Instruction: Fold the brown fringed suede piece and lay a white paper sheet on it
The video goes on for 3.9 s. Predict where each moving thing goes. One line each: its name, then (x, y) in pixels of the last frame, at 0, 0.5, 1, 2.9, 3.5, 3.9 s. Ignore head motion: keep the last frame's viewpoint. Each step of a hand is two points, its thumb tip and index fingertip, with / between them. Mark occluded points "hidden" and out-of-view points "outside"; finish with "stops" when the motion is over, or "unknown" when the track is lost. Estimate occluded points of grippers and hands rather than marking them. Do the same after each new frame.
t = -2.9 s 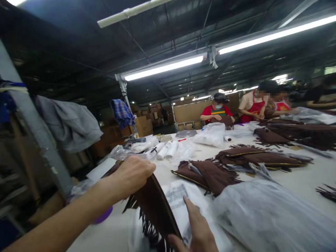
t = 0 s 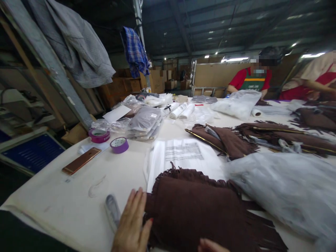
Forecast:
brown fringed suede piece: (200, 213) (196, 209) (195, 213) (178, 223) (175, 224) (173, 225)
left hand: (144, 224)/(143, 200) (178, 225)/(184, 195) (174, 235)/(183, 215) outside/(196, 239) unknown

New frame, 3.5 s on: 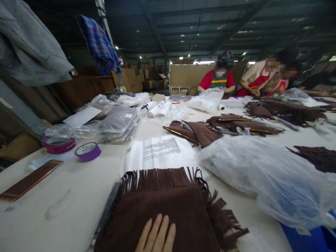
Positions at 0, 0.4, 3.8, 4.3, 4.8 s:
brown fringed suede piece: (156, 218) (154, 219) (164, 201) (163, 203) (163, 213)

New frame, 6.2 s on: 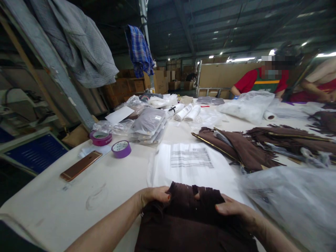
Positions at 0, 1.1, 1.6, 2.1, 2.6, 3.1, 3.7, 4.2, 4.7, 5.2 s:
brown fringed suede piece: (194, 225) outside (188, 250) (184, 242) (189, 230) stops
white printed sheet: (193, 165) (193, 165) (194, 178) (193, 175) (194, 173) (196, 173) (194, 168) stops
left hand: (170, 199)/(187, 198) outside (162, 192)/(154, 201) (157, 180)/(151, 184) (159, 180)/(150, 175) (169, 170)/(166, 169) (172, 181)/(175, 168) (179, 181)/(176, 180) (179, 181)/(176, 178) (178, 184)/(176, 180)
right hand: (220, 209)/(198, 198) outside unknown

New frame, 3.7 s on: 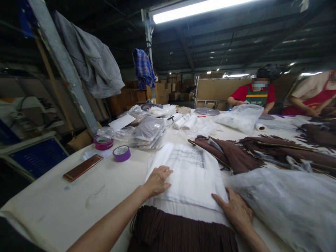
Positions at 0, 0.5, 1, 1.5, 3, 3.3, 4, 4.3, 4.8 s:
left hand: (167, 184)/(170, 172) (173, 185)/(171, 183) (173, 184)/(171, 182) (172, 187)/(171, 184) (173, 187)/(170, 186) (174, 186)/(170, 186) (172, 196)/(174, 183) (182, 198)/(180, 186) (179, 192)/(177, 191)
right hand: (216, 193)/(226, 190) (219, 198)/(225, 193) (220, 197)/(225, 193) (221, 199)/(225, 193) unknown

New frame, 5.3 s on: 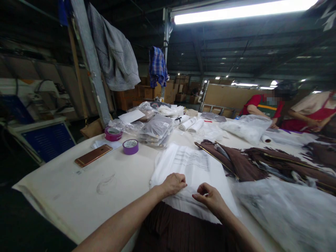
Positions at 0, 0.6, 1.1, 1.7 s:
left hand: (187, 186)/(183, 186) (185, 190)/(181, 185) (184, 190)/(183, 185) (157, 169)/(155, 171)
right hand: (194, 192)/(197, 194) (205, 191)/(199, 192) (206, 188)/(201, 187) (232, 201)/(228, 204)

